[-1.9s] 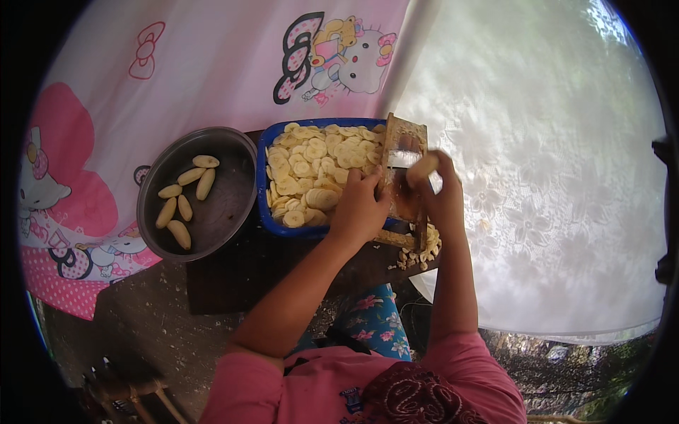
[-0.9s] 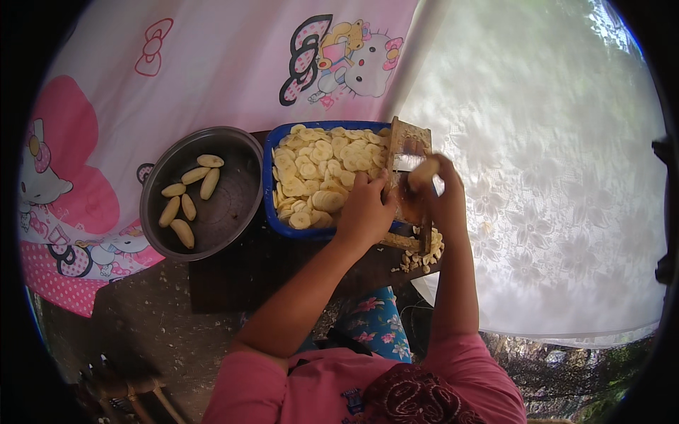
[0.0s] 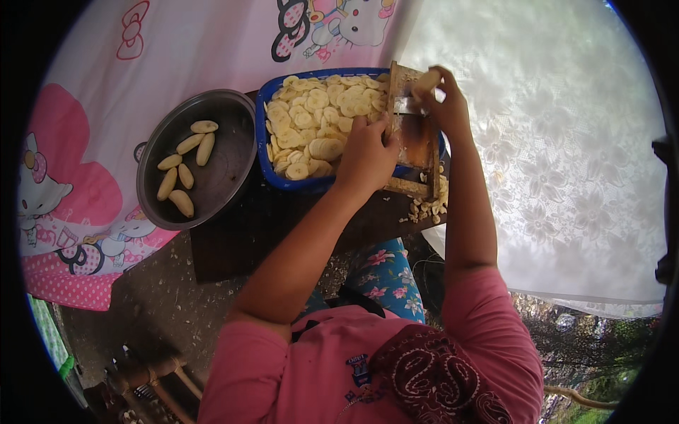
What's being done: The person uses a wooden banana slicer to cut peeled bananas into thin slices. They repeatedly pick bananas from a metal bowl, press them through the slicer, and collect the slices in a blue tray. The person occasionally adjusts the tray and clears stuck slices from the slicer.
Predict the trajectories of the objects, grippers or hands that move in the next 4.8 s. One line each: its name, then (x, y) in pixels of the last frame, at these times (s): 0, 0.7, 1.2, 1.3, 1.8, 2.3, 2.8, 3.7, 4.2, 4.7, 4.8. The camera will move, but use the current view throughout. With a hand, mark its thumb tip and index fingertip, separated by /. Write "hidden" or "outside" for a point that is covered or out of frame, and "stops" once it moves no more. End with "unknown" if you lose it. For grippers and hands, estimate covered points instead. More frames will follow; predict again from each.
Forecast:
peeled banana: (426, 84) (428, 147) (417, 137) (419, 110) (420, 114) (422, 120) (422, 109) (422, 127) (426, 131) (425, 131) (425, 123)
right hand: (420, 96)/(433, 73) (425, 152)/(434, 118) (415, 142)/(428, 109) (414, 120)/(427, 89) (420, 125)/(430, 97) (421, 130)/(432, 98) (417, 123)/(426, 93) (419, 136)/(426, 105) (424, 140)/(432, 110) (421, 140)/(429, 109) (421, 131)/(430, 101)

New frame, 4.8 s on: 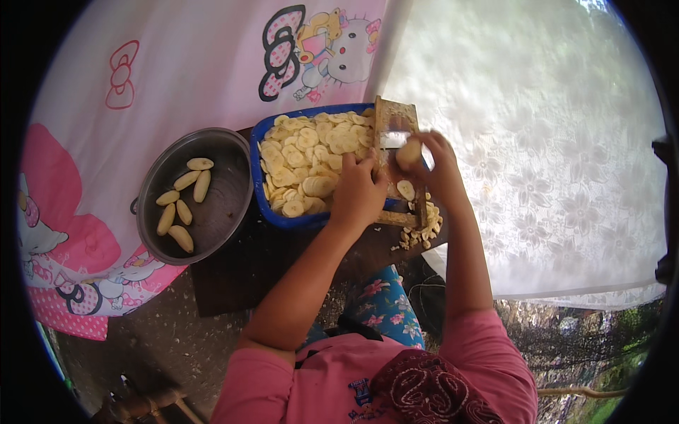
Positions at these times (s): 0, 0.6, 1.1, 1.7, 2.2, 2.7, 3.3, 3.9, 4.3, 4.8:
peeled banana: (408, 153) (407, 127) (404, 128) (405, 117) (405, 118) (403, 119) (407, 139) (404, 121) stops
right hand: (405, 161)/(411, 131) (404, 139)/(410, 113) (402, 140)/(408, 116) (402, 129)/(408, 108) (402, 131)/(407, 109) (398, 132)/(402, 109) (404, 148)/(409, 126) (400, 129)/(407, 109) stops

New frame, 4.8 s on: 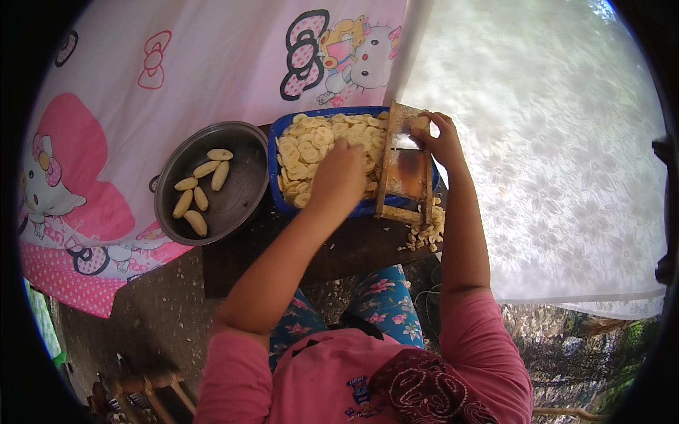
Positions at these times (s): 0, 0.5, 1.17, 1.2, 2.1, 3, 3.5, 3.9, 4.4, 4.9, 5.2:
peeled banana: (420, 125) (416, 157) (415, 134) (416, 139) (418, 136) (412, 167) (415, 169) (415, 174) (415, 175) (420, 140) (413, 176)
left hand: (364, 161)/(358, 157) (388, 186)/(377, 158) (386, 188)/(376, 163) (387, 187)/(377, 162) (388, 180)/(379, 155) stops
right hand: (415, 131)/(424, 113) (413, 166)/(418, 144) (412, 146)/(417, 127) (412, 147)/(417, 128) (414, 143)/(421, 127) (410, 175)/(414, 158) (412, 174)/(417, 156) (413, 175)/(419, 159) (411, 177)/(418, 162) (415, 142)/(421, 129) (410, 176)/(414, 160)

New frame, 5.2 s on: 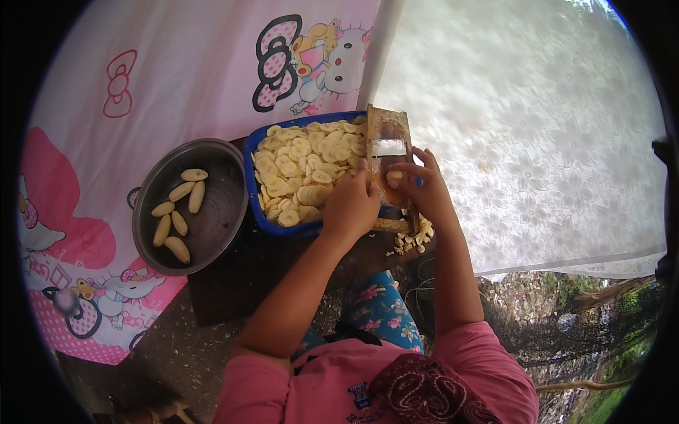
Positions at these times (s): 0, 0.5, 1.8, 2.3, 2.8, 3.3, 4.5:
peeled banana: (395, 177) (394, 177) (392, 138) (387, 143) (389, 172) (389, 168) (393, 136)
right hand: (391, 178)/(393, 161) (388, 183)/(392, 164) (384, 137)/(384, 131) (381, 144)/(384, 135) (385, 175)/(389, 164) (385, 167)/(389, 159) (394, 139)/(390, 135)

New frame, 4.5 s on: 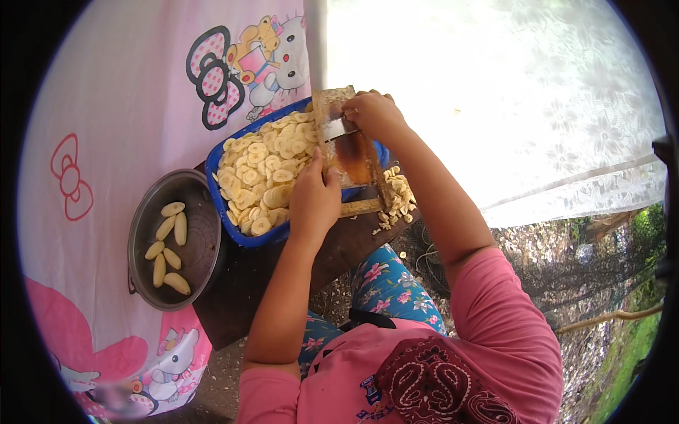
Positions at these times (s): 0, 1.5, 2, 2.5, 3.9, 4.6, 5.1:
peeled banana: (180, 229) (184, 222) (318, 122) (393, 127) (389, 149) (373, 99) (365, 97)
wooden banana slicer: (347, 152) (349, 154) (349, 154) (345, 151) (361, 155) stops
left hand: (331, 170)/(313, 151) (184, 230)/(175, 218) (319, 141)/(307, 119) (331, 155)/(318, 153) (338, 162)/(327, 149) stops
right hand: (350, 116)/(346, 112) (407, 150)/(402, 145) (342, 131)/(347, 101) (391, 123)/(400, 110) (374, 155)/(390, 122) (365, 110)/(379, 89) (356, 107)/(367, 82)

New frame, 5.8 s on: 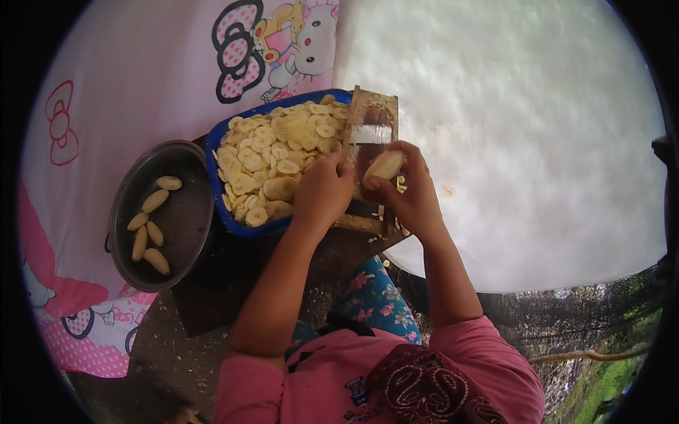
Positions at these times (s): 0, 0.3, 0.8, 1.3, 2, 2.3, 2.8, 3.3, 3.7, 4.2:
peeled banana: (384, 169) (384, 113) (385, 118) (383, 127) (384, 130) (379, 152) (379, 165) (380, 168) (378, 140) (380, 145)
right hand: (375, 171)/(391, 139) (375, 118)/(391, 92) (376, 126)/(394, 99) (373, 137)/(392, 108) (376, 144)/(392, 113) (372, 162)/(386, 128) (373, 175)/(385, 138) (375, 173)/(388, 138) (372, 150)/(384, 118) (371, 155)/(385, 122)

